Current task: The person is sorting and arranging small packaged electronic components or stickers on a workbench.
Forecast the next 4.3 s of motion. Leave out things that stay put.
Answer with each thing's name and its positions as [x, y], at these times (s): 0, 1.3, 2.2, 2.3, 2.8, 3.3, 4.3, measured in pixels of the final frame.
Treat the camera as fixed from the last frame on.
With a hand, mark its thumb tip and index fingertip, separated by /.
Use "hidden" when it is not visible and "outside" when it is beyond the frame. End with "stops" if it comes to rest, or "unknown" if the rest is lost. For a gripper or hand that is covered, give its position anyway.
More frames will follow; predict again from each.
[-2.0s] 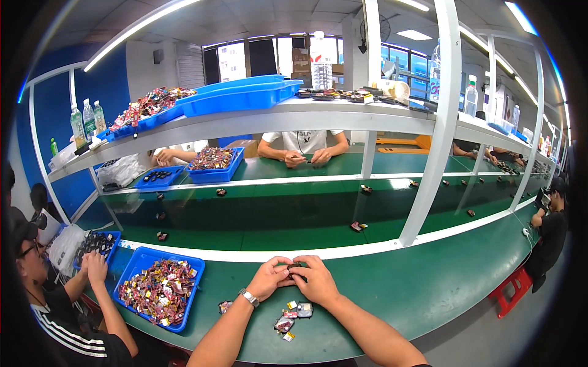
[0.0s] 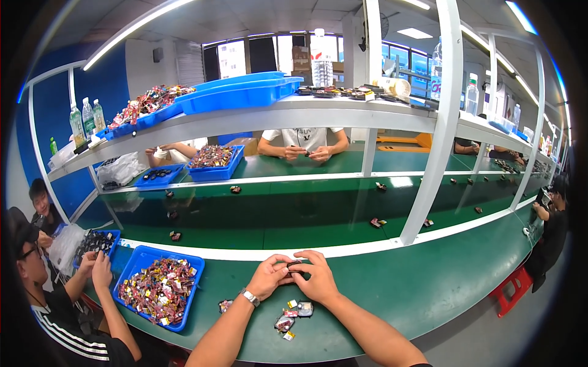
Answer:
small black electronic module with red board: [294, 267] [293, 267] [316, 237] [325, 234] [340, 233] stops
small black electronic module with red board: [304, 309] [304, 309] [304, 309] [304, 309] [303, 305] [296, 272] [296, 276]
left hand: [287, 268]/[290, 261] [289, 267]/[292, 259] [289, 262]/[290, 250] [293, 264]/[296, 254] [302, 268]/[304, 265] [295, 271]/[296, 264] [294, 274]/[295, 265]
right hand: [296, 274]/[293, 268] [296, 266]/[297, 264] [315, 238]/[316, 234] [323, 234]/[325, 231] [309, 315]/[305, 292] [305, 279]/[302, 259] [303, 281]/[302, 275]

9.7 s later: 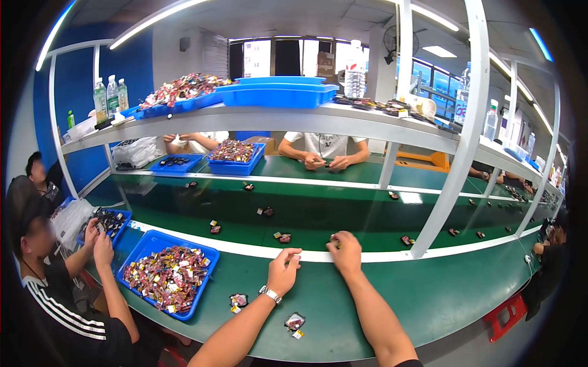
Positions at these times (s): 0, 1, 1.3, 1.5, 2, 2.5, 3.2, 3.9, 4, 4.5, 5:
small black electronic module with red board: [334, 243] [401, 238] stops
small black electronic module with red board: [284, 239] [300, 280] [318, 278] [323, 272] [326, 273] [326, 273] [326, 275] [325, 270] stops
left hand: [295, 256]/[297, 252] [305, 265]/[310, 276] [305, 272]/[312, 264] [303, 271]/[310, 264] [305, 279]/[311, 266] [303, 274]/[308, 265] [305, 273]/[307, 269] [302, 269]/[305, 263] [302, 269]/[305, 263] [300, 269]/[303, 263] [299, 268]/[300, 261]
right hand: [329, 247]/[334, 237] [317, 284]/[315, 260] [317, 279]/[312, 265] [314, 279]/[311, 272] [312, 278]/[311, 275] [312, 279]/[310, 276] [311, 277]/[309, 275] [309, 274]/[307, 270] stops

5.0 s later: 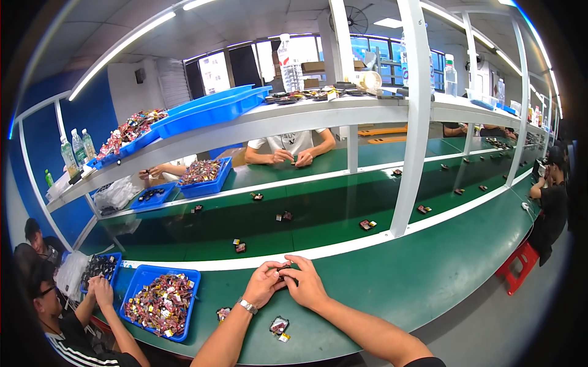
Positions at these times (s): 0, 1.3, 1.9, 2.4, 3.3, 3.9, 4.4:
small black electronic module with red board: [285, 273] [271, 273] [269, 271] [328, 228] stops
small black electronic module with red board: [286, 216] [286, 216] [286, 216] [286, 216] [271, 275] [276, 271] [278, 272]
left hand: [278, 272]/[279, 265] [280, 271]/[283, 264] [279, 270]/[281, 262] [287, 271]/[288, 264] [280, 268]/[291, 266] [283, 276]/[286, 264] [283, 276]/[285, 266]
right hand: [285, 279]/[281, 272] [287, 274]/[286, 269] [284, 277]/[284, 267] [311, 226]/[317, 221] [297, 279]/[284, 256] [292, 277]/[292, 275] [289, 280]/[287, 276]

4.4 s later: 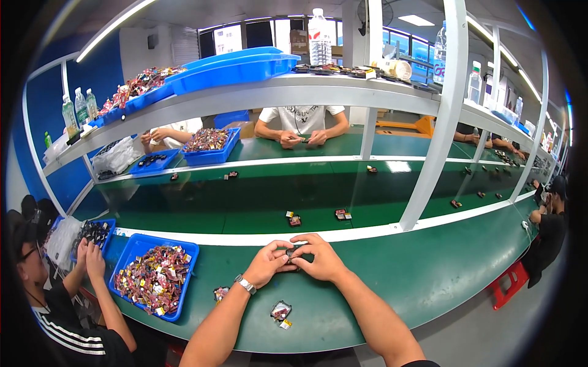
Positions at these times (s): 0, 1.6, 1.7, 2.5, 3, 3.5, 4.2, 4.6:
small black electronic module with red board: [293, 254] [291, 250] [290, 250] [287, 250] [287, 251] [286, 252] [289, 235] [304, 217]
small black module with yellow-tipped battery: [294, 221] [294, 221] [294, 221] [294, 221] [294, 221] [294, 221] [294, 221] [351, 216]
left hand: [289, 257]/[291, 247] [283, 253]/[285, 245] [283, 253]/[285, 245] [286, 251]/[288, 243] [285, 251]/[290, 243] [285, 251]/[289, 243] [282, 246]/[280, 233] [287, 248]/[289, 242]
right hand: [295, 262]/[293, 258] [292, 258]/[288, 252] [292, 258]/[288, 252] [294, 254]/[293, 250] [294, 255]/[292, 250] [292, 253]/[292, 249] [294, 232]/[295, 222] [342, 218]/[355, 208]

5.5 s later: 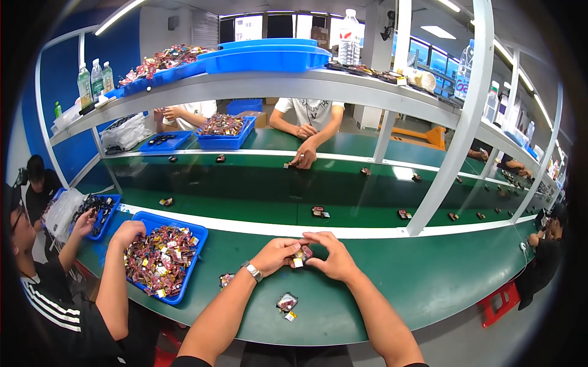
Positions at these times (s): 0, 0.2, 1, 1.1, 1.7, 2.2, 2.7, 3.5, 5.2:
small black module with yellow-tipped battery: [302, 254] [319, 244] [332, 245] [331, 245] [345, 248] [352, 247] [352, 248] [371, 242] [336, 245]
right hand: [309, 263]/[307, 236] [308, 253]/[311, 236] [311, 254]/[311, 248] [312, 254]/[312, 248] [310, 258]/[310, 255] [306, 254]/[306, 249] [307, 254]/[304, 248] [306, 254]/[304, 249] [306, 248]/[308, 245]

